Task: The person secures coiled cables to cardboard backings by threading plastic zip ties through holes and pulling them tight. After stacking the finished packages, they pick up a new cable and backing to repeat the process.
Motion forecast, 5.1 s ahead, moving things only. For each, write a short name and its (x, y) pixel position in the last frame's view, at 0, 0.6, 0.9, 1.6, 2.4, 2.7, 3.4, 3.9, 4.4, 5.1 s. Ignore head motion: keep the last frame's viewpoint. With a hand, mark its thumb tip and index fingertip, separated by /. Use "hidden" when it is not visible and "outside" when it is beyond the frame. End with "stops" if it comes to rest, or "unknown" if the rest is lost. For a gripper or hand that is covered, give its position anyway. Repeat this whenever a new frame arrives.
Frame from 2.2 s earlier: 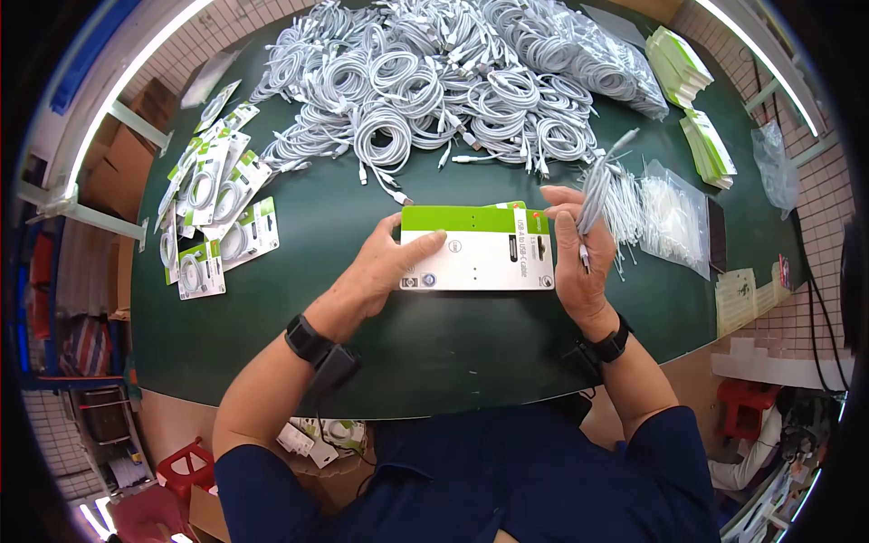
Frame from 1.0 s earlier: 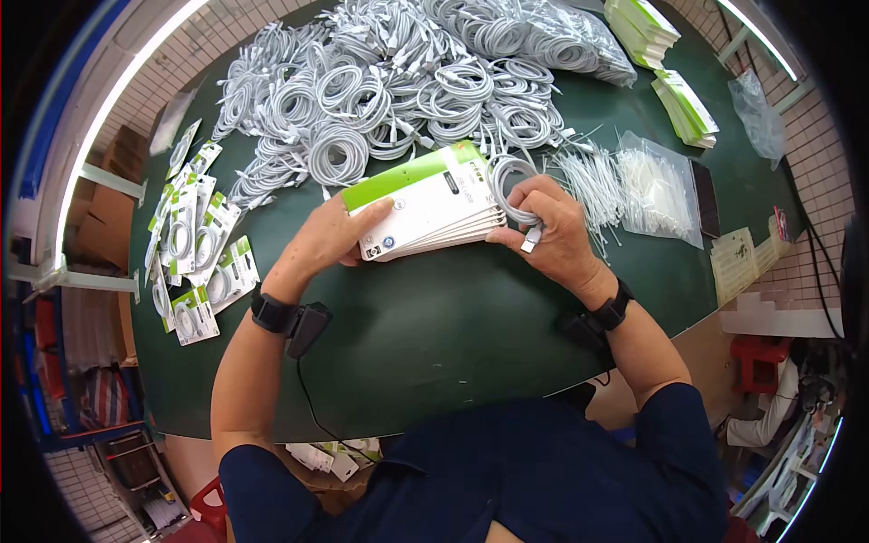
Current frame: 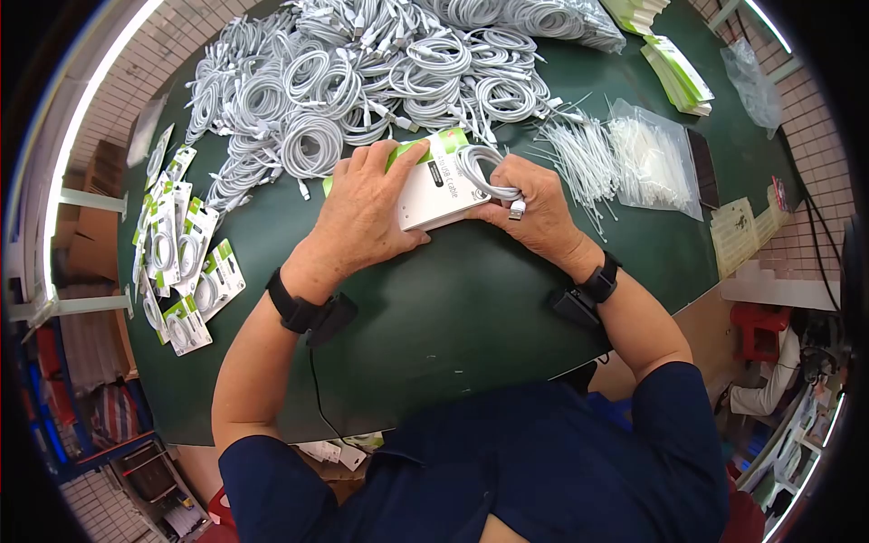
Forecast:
stack of green and white backing cards: (414, 187) (394, 166) stops
coiled white USB cable: (489, 172) (545, 136) (536, 139) (536, 137) (541, 123) (434, 192) (421, 218) (414, 241) (417, 272) (418, 288)
left hand: (413, 237)/(426, 144) (469, 294)/(457, 244) (466, 278)/(442, 218) (484, 216)/(482, 193) (494, 236)/(484, 199) (387, 201)/(412, 170) (354, 192)/(406, 178) (379, 199)/(403, 188) (420, 255)/(421, 243) (429, 274)/(423, 257)
right hand: (472, 212)/(497, 194) (513, 166)/(542, 174) (508, 172)/(538, 179) (510, 165)/(537, 172) (570, 141)/(543, 171) (502, 155)/(503, 224) (442, 204)/(429, 194) (436, 228)/(435, 251) (437, 262)/(432, 271) (434, 281)/(447, 297)

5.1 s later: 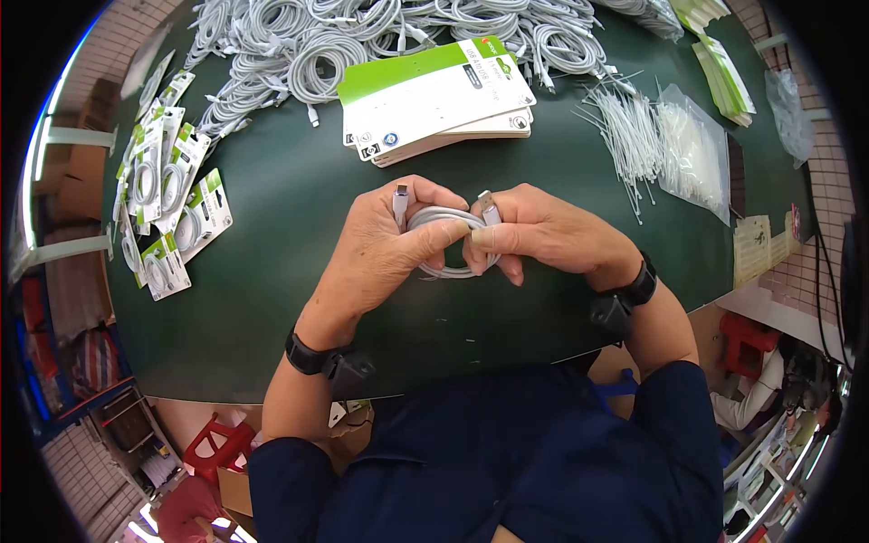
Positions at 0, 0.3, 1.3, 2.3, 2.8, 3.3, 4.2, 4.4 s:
coiled white USB cable: (445, 240) (446, 246) (532, 113) (503, 113) (518, 124) (525, 167) (506, 123) (506, 122)
left hand: (463, 226)/(454, 205) (457, 257)/(460, 208) (515, 213)/(385, 14) (508, 185)/(559, 169) (516, 230)/(580, 207) (485, 249)/(535, 232) (453, 186)/(473, 176) (455, 182)/(476, 172)
right hand: (469, 235)/(477, 256) (477, 240)/(490, 270) (589, 123)/(551, 179) (566, 158)/(541, 55) (542, 190)/(531, 138) (553, 239)/(552, 188) (549, 196)/(549, 176) (547, 188)/(548, 170)

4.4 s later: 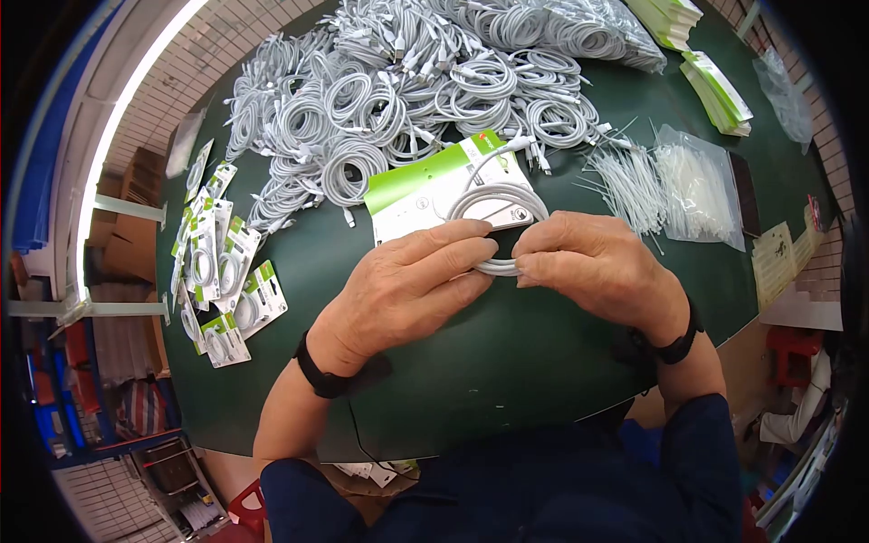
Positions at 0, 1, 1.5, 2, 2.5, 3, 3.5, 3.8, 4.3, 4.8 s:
coiled white USB cable: (497, 228) (552, 150) (570, 197) (504, 259) (491, 295) (406, 237) (389, 312) (395, 299) (418, 312) (476, 301)
green and white backing card: hidden (449, 169) (491, 306) (500, 318) (478, 344) (500, 330) (463, 390) (464, 388) (462, 386) (485, 316)
left hand: (464, 282)/(477, 274) (430, 213)/(427, 165) (458, 326)/(468, 310) (480, 328)/(478, 323) (458, 339)/(499, 340) (491, 354)/(508, 344) (438, 406)/(457, 386) (438, 409)/(460, 389) (442, 405)/(460, 381) (478, 334)/(496, 321)
right hand: (536, 280)/(532, 267) (567, 199)/(576, 180) (588, 267)/(607, 243) (517, 301)/(523, 288) (516, 336)/(513, 332) (447, 277)/(433, 279) (439, 321)/(430, 319) (443, 304)/(439, 301) (471, 336)/(458, 329) (504, 339)/(504, 325)

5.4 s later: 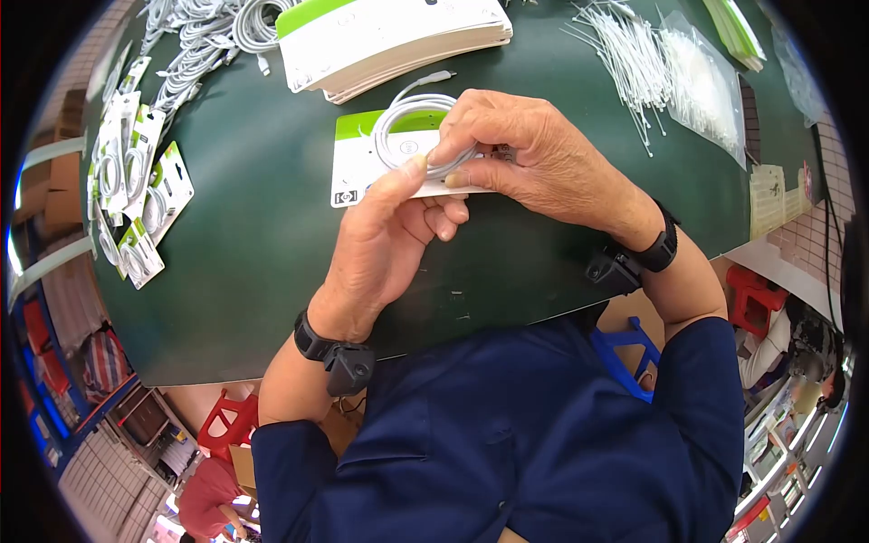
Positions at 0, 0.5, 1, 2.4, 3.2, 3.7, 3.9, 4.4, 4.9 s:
coiled white USB cable: (422, 136) (421, 148) (423, 153) (415, 177) (430, 115) (424, 134) (415, 134) (336, 104) (366, 118)
green and white backing card: (426, 153) (423, 158) (423, 165) (424, 181) (447, 115) (429, 127) (424, 127) (358, 95) (376, 112)
white plastic zip tie: hidden hidden hidden hidden hidden (628, 4) outside (558, 81) (567, 77)
white plastic zip tie: hidden hidden hidden hidden hidden hidden hidden (551, 64) (562, 50)
left hand: (416, 160)/(446, 147) (414, 150)/(417, 133) (413, 152)/(418, 146) (399, 181)/(398, 162) (413, 117)/(397, 92) (407, 138)/(388, 113) (395, 137)/(377, 112) (319, 111)/(307, 95) (349, 126)/(333, 106)
right hand: (454, 181)/(441, 160) (454, 197)/(436, 171) (452, 203)/(438, 182) (455, 229)/(437, 196) (619, 59)/(622, 49) (643, 21)/(643, 18) (629, 17)/(630, 7) (578, 79)/(590, 69) (583, 69)/(593, 70)

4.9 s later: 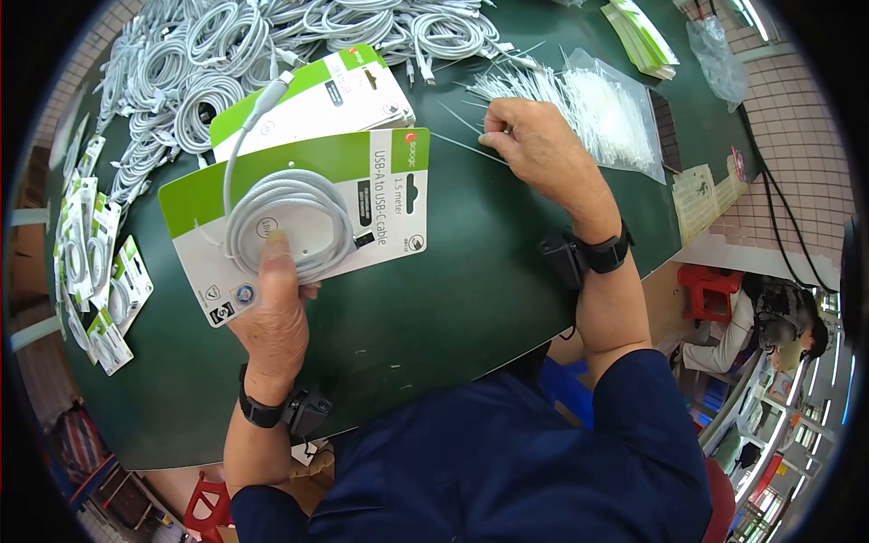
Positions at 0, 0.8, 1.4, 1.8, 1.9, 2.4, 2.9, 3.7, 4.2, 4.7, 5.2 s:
coiled white USB cable: (291, 227) (486, 365) (548, 411) (549, 414) (548, 413) (549, 412) (547, 410) (375, 268) (350, 150) (348, 139) (363, 151)
green and white backing card: (299, 220) (442, 350) (462, 384) (460, 392) (460, 392) (461, 390) (458, 389) (351, 235) (359, 141) (357, 134) (361, 145)
white plastic zip tie: (471, 148) (441, 156) (466, 254) (446, 310) (446, 308) (447, 316) (444, 336) (375, 336) (383, 258) (393, 271) (393, 283)
white plastic zip tie: (464, 122) (443, 144) (408, 184) (408, 184) (408, 184) (408, 184) (408, 184) hidden hidden hidden hidden
left hand: (277, 237)/(263, 217) (409, 354)/(427, 318) (414, 389)/(447, 364) (417, 389)/(449, 367) (418, 388)/(449, 365) (419, 384)/(448, 363) (431, 377)/(441, 356) (347, 272)/(327, 246) (333, 159)/(318, 131) (334, 150)/(317, 134) (346, 163)/(323, 141)
right hand: (485, 137)/(496, 135) (448, 168)/(426, 157) (459, 282)/(449, 257) (435, 325)/(430, 309) (434, 325)/(432, 310) (434, 333)/(436, 323) (443, 349)/(440, 338) (569, 108)/(570, 76) (419, 252)/(387, 240) (415, 292)/(397, 293) (409, 253)/(390, 240)

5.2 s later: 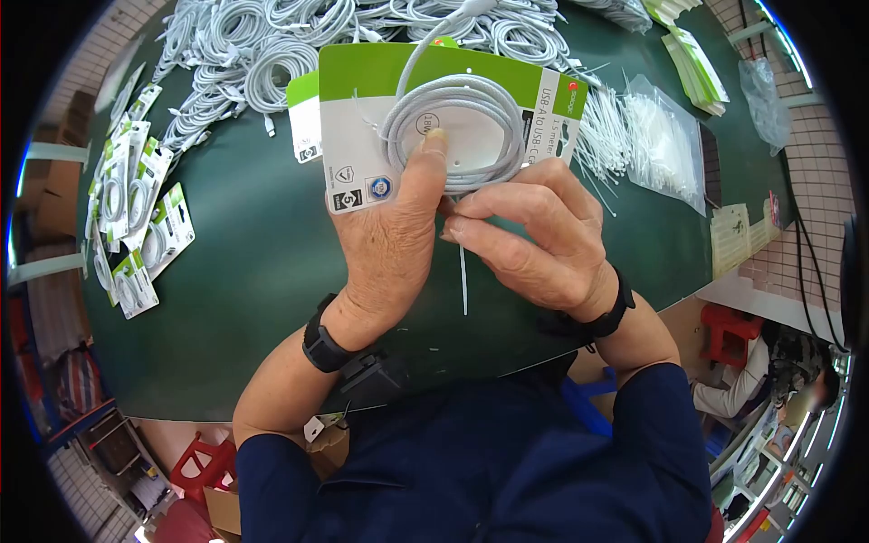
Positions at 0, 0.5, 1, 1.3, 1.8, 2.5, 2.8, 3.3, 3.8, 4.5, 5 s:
coiled white USB cable: (454, 133) (450, 129) (453, 131) (456, 137) (465, 142) (466, 144) (470, 144) (471, 146) (472, 147) (483, 154) (477, 149)
green and white backing card: (452, 128) (449, 124) (451, 125) (454, 129) (463, 135) stops
white plastic zip tie: (462, 261) (454, 269) (460, 274) (477, 271) (503, 247) (495, 135) (490, 166) (489, 223) (490, 226) stops
left hand: (438, 140)/(415, 118) (437, 138)/(419, 115) (438, 139)/(426, 115) (438, 140)/(415, 114) (450, 144)/(421, 116) (459, 148)/(444, 125) (459, 148)/(449, 134) (461, 151)/(440, 129) (462, 152)/(443, 133) (472, 155)/(458, 143) (468, 153)/(454, 139)
right hand: (478, 236)/(468, 219) (462, 252)/(456, 238) (464, 264)/(464, 248) (467, 243)/(470, 229) (472, 221)/(489, 213) (497, 165)/(488, 142) (503, 199)/(483, 170) (510, 230)/(499, 211) (502, 228)/(502, 205) (503, 212)/(499, 203) (498, 218)/(496, 208)

